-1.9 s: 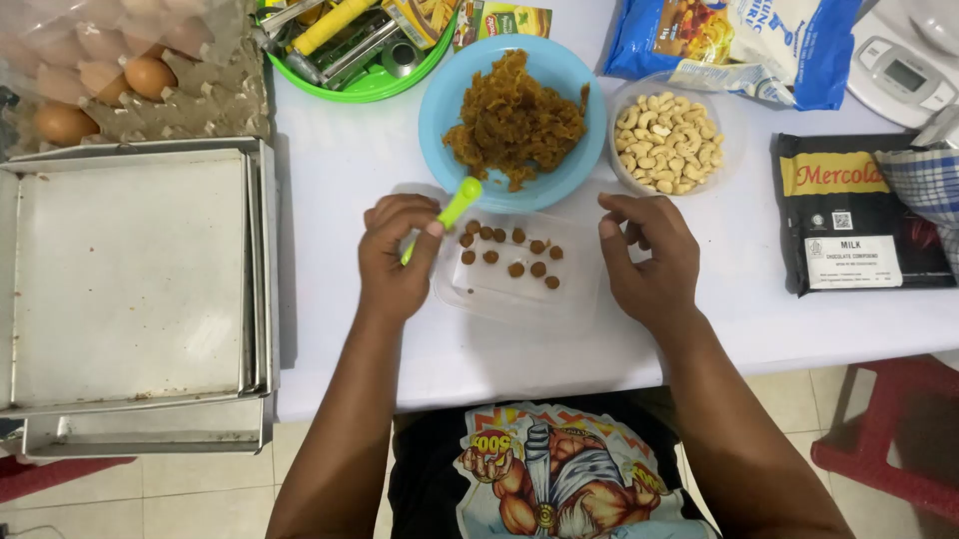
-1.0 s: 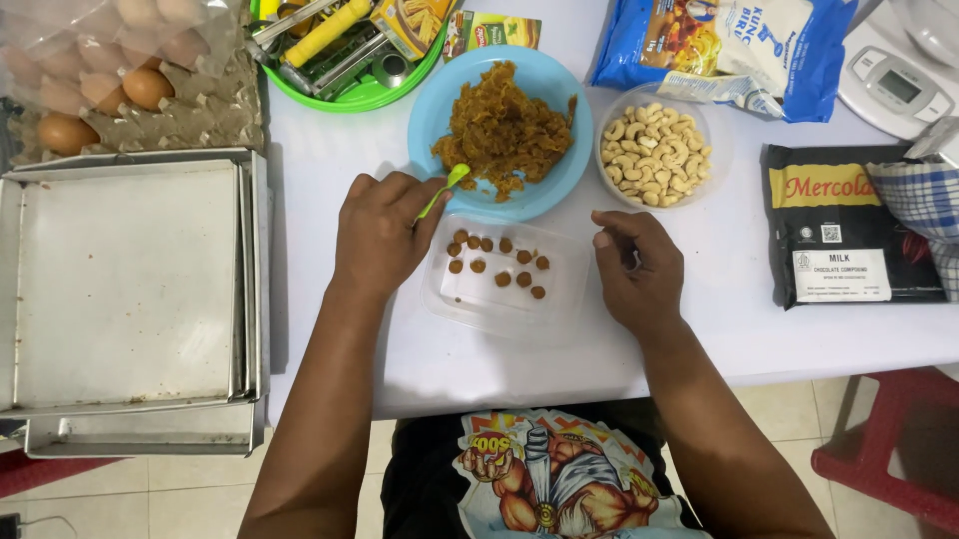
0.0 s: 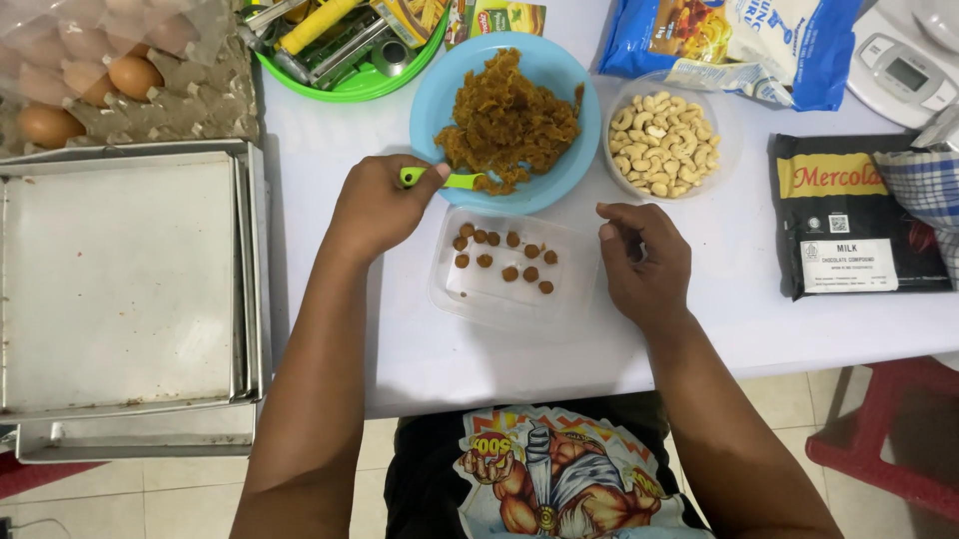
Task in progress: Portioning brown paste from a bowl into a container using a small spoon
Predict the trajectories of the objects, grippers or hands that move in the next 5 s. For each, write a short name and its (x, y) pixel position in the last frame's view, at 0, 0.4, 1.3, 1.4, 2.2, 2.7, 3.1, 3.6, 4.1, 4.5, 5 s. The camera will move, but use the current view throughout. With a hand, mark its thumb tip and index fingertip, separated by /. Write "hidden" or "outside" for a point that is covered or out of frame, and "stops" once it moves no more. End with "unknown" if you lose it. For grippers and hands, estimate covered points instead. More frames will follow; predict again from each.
small lime-green measuring spoon: (448, 180) (443, 181) (471, 198) (466, 197) (461, 204) (458, 214) stops
left hand: (441, 168)/(440, 179) (439, 169)/(438, 188) (468, 207)/(477, 196) (466, 203)/(473, 193) (444, 178)/(467, 190) (439, 193)/(462, 201) (438, 198)/(463, 206) (441, 205)/(463, 212) (443, 207)/(463, 214) (435, 202)/(460, 209) (436, 198)/(462, 209)
right hand: (609, 224)/(601, 210) (604, 224)/(595, 210) (610, 218)/(602, 206) (613, 217)/(606, 205) (520, 236)/(535, 177) (503, 227)/(501, 191) (498, 226)/(499, 198) (500, 222)/(499, 198) (491, 219)/(492, 201) (506, 221)/(508, 192) (497, 225)/(486, 204)

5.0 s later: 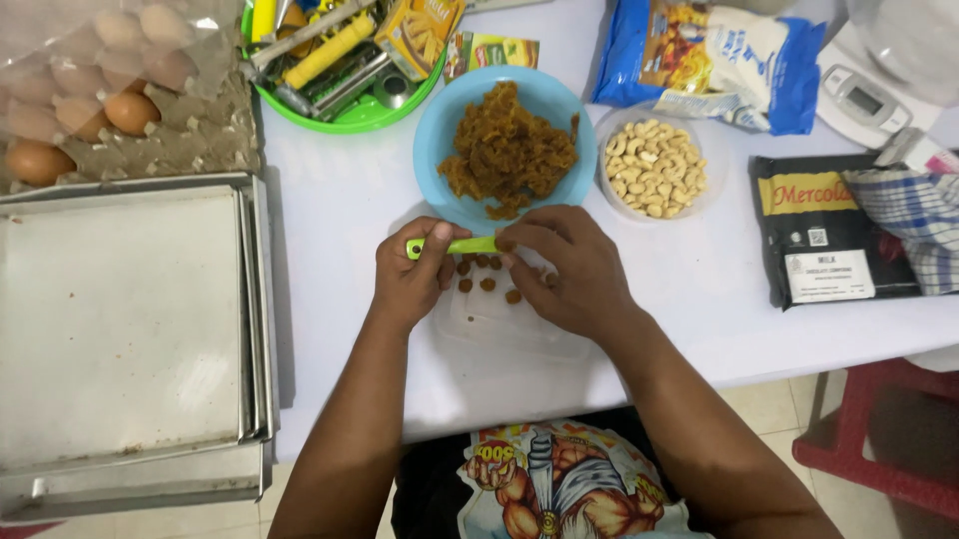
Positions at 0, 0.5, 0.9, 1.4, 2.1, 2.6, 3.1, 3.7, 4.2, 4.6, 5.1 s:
right hand: (507, 251)/(498, 231) (511, 242)/(515, 233) (513, 246)/(506, 230) (506, 254)/(499, 241) (508, 256)/(496, 244) (508, 248)/(496, 235) (497, 245)/(490, 211) (509, 252)/(506, 215) (534, 243)/(498, 214) (539, 245)/(506, 229) (526, 258)/(492, 231)

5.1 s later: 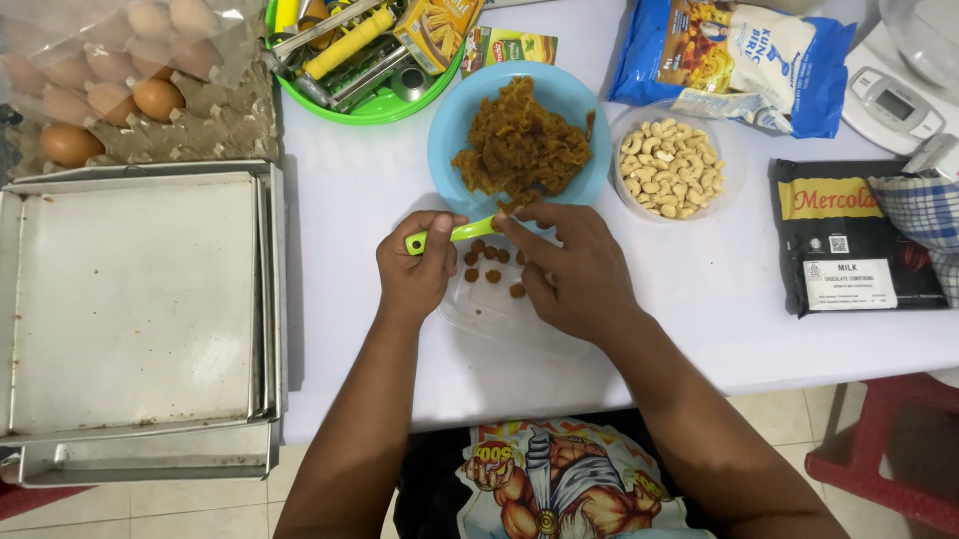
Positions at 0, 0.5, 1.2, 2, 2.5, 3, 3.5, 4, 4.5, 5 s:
small lime-green measuring spoon: (458, 232) (458, 233) (457, 232) (453, 231) (455, 234) (459, 237) (458, 235) (457, 235) (460, 242) (467, 252)
left hand: (441, 220)/(462, 220) (443, 218)/(463, 222) (442, 217)/(462, 223) (434, 212)/(456, 221) (439, 211)/(461, 218) (442, 216)/(464, 223) (441, 215)/(463, 222) (442, 215)/(463, 222) (450, 218)/(470, 231) (458, 226)/(473, 242)
right hand: (535, 252)/(502, 224) (535, 252)/(501, 232) (541, 248)/(512, 227) (524, 248)/(500, 226) (514, 241)/(508, 213) (520, 231)/(512, 203) (529, 244)/(503, 237) (531, 244)/(504, 226) (504, 259)/(492, 242) (513, 279)/(506, 254)

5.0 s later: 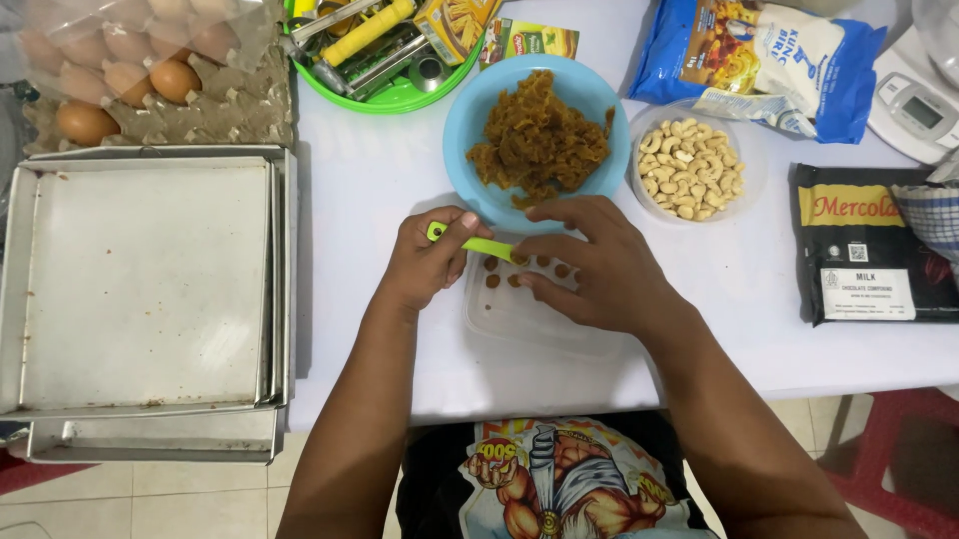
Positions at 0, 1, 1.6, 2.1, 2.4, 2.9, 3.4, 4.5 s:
right hand: (524, 272)/(519, 247) (512, 276)/(503, 252) (512, 278)/(499, 266) (513, 284)/(504, 270) (518, 278)/(514, 266) (522, 270)/(515, 250) (506, 284)/(495, 254) (509, 285)/(500, 270)

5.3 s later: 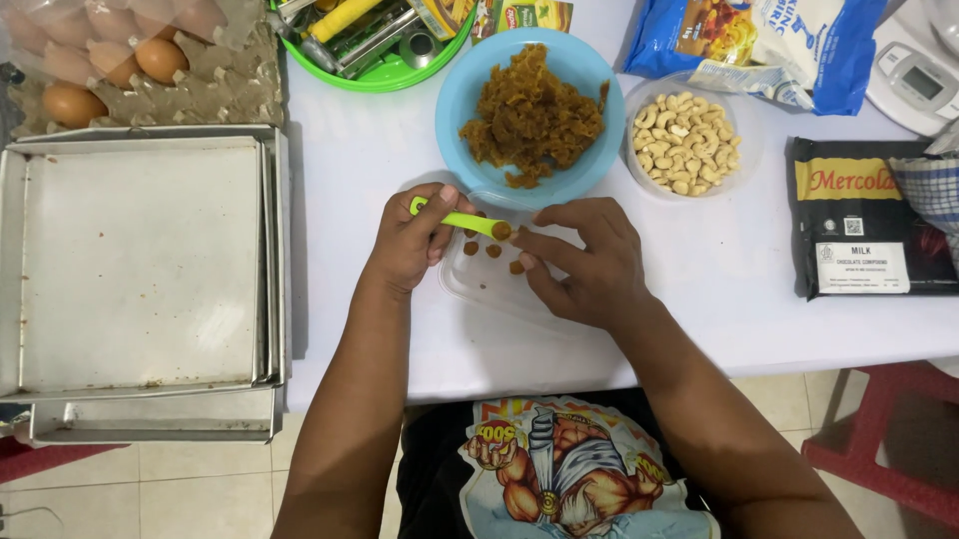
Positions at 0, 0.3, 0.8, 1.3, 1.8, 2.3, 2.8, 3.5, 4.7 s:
left hand: (449, 189)/(469, 208) (452, 190)/(471, 208) (455, 191)/(474, 211) (455, 190)/(474, 210) (460, 193)/(477, 212) stops
right hand: (528, 248)/(513, 239) (526, 245)/(512, 228) (510, 249)/(502, 215) (510, 251)/(498, 212) (505, 251)/(495, 227) (504, 239)/(509, 240) (514, 228)/(505, 230) (505, 243)/(513, 242) (520, 239)/(520, 232)

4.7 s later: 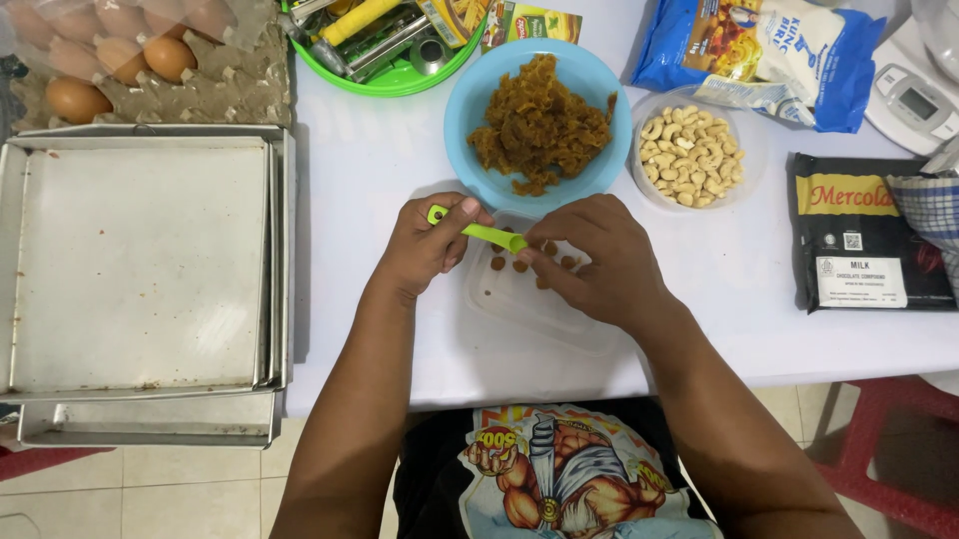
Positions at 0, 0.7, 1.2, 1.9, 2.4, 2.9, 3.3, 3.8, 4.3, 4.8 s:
right hand: (527, 246)/(527, 239) (523, 251)/(527, 230) (523, 256)/(524, 243) (520, 239)/(517, 234) (529, 231)/(519, 221) (515, 249)/(510, 214) (513, 255)/(506, 209) (555, 237)/(519, 202) (550, 251)/(521, 213) (539, 245)/(522, 198)

